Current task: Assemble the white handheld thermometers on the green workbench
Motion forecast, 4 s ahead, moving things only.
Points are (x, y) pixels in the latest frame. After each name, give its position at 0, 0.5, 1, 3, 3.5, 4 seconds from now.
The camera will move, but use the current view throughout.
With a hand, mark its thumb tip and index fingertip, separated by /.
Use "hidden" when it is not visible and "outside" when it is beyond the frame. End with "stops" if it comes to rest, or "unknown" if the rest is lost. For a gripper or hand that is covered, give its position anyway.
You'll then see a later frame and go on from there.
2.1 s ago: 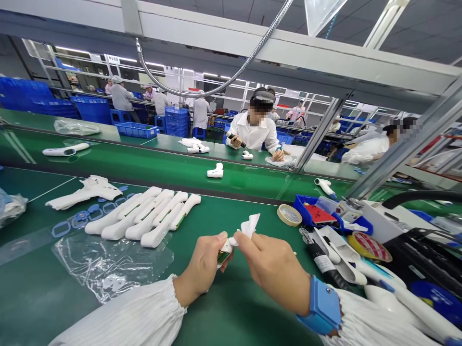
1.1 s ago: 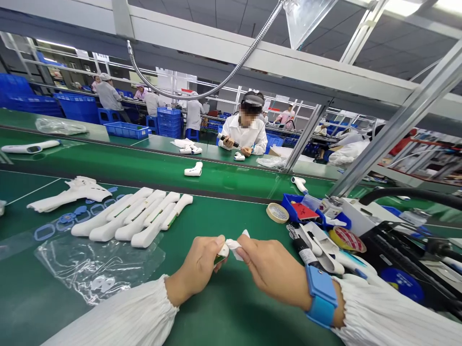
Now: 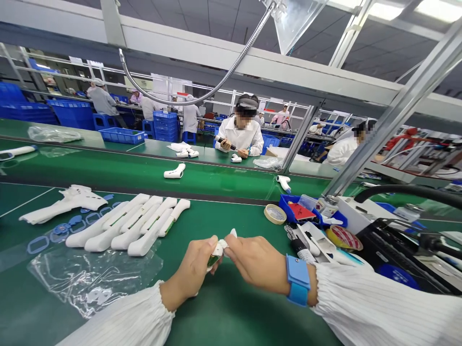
white thermometer body with display: (216, 253) (212, 259) (222, 263) hidden hidden (205, 271)
small white wiping cloth: (228, 239) (226, 252) (228, 258) hidden hidden (270, 238)
left hand: (215, 235)/(217, 264) (218, 239)/(218, 269) (220, 250)/(215, 278) unknown
right hand: (228, 251)/(228, 251) (233, 256)/(236, 263) (231, 265)/(234, 271) unknown

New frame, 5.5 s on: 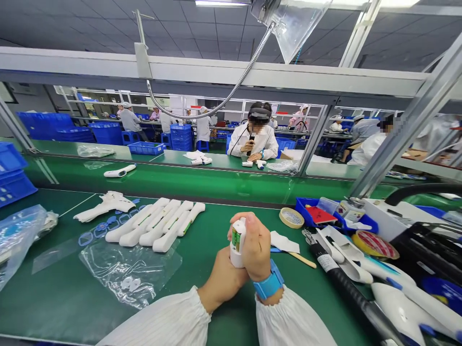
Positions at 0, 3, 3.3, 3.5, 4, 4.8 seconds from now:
white thermometer body with display: (238, 242) hidden hidden (231, 291) (229, 309) (227, 281)
white oblong faceplate with round hole: hidden hidden hidden hidden (245, 331) (234, 283)

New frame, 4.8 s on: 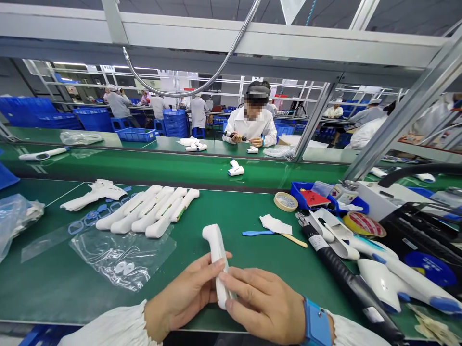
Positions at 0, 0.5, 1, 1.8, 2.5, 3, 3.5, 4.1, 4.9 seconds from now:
white thermometer body with display: (219, 263) (217, 224) (216, 225) (210, 233) (208, 227) (204, 224) (204, 224) (202, 223) (209, 231)
white oblong faceplate with round hole: (225, 265) (222, 223) (222, 224) (222, 229) (222, 225) (228, 217) (236, 213) (246, 203) (228, 206)
left hand: (224, 258)/(231, 258) (228, 230)/(225, 212) (226, 232)/(229, 221) (218, 245)/(228, 224) (212, 242)/(221, 227) (206, 237)/(215, 222) (202, 234)/(212, 229) (198, 230)/(212, 225) (207, 241)/(217, 238)
right hand: (234, 303)/(230, 301) (217, 246)/(219, 231) (215, 247)/(222, 234) (215, 254)/(215, 239) (222, 250)/(218, 233) (231, 242)/(232, 230) (242, 234)/(238, 225) (250, 217)/(242, 215) (224, 222)/(222, 214)

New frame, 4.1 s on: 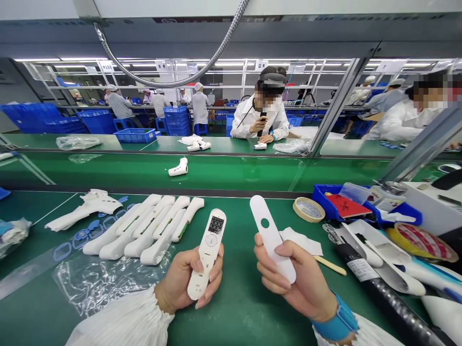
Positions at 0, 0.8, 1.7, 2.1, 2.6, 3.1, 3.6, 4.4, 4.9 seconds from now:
white thermometer body with display: (207, 254) (217, 266) (212, 263) (213, 262) (220, 265) (224, 266) (218, 265) (217, 259) (215, 257)
white oblong faceplate with round hole: (272, 238) (243, 238) stops
left hand: (203, 265)/(221, 257) (215, 281)/(229, 279) (213, 275)/(222, 279) (211, 270)/(219, 259) (219, 283)/(232, 265) (221, 288)/(233, 271) (216, 277)/(234, 267) (214, 278)/(230, 259) (213, 276)/(228, 258)
right hand: (274, 247)/(262, 243) (238, 252)/(234, 241) (232, 261)/(235, 269) (224, 298)/(224, 308) (245, 247)/(243, 254) (237, 246)/(239, 253) (249, 235)/(246, 241) (242, 244)/(250, 249) (246, 240)/(250, 241)

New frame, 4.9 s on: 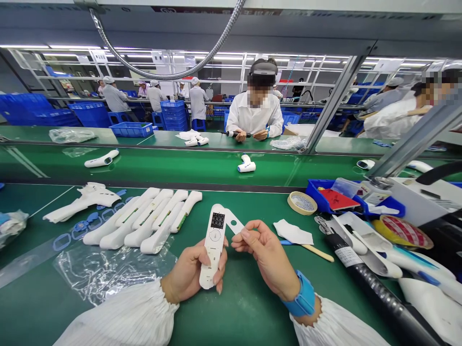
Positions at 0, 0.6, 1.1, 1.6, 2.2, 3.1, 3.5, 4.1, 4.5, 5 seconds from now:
white thermometer body with display: (213, 245) (222, 252) (220, 251) (217, 247) (217, 246) (216, 246) (216, 246) (219, 244) (222, 249) (216, 249)
left hand: (211, 261)/(225, 245) (220, 270)/(232, 256) (217, 261)/(230, 257) (216, 259)/(229, 247) (216, 259)/(230, 239) (215, 259)/(228, 241) (216, 260)/(228, 244) (222, 257)/(228, 241) (221, 234)/(226, 258) (212, 228)/(230, 245)
right hand: (242, 228)/(245, 230) (231, 234)/(237, 220) (232, 234)/(239, 218) (237, 228)/(241, 219) (236, 231)/(243, 236) (237, 239)/(246, 234) (235, 238)/(231, 240) (227, 247)/(228, 260) (227, 259)/(230, 275) (221, 256)/(228, 261)

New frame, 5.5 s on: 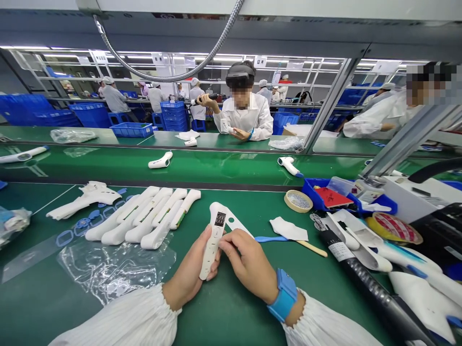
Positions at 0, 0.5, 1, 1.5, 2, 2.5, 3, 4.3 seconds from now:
white thermometer body with display: (213, 239) (216, 238) (213, 236) (212, 234) (212, 235) (207, 229) (209, 228) (199, 216)
left hand: (212, 226)/(221, 246) (215, 228)/(220, 242) (212, 225)/(220, 238) (213, 224)/(219, 238) (211, 219)/(218, 235) (205, 213)/(212, 231) (213, 217)/(216, 226) (197, 199)/(206, 206)
right hand: (224, 241)/(220, 249) (219, 241)/(221, 254) (218, 240)/(224, 241) (221, 237)/(221, 241) (218, 263)/(212, 278) (208, 259)/(206, 254) (215, 241)/(212, 247) (239, 336)/(236, 339)

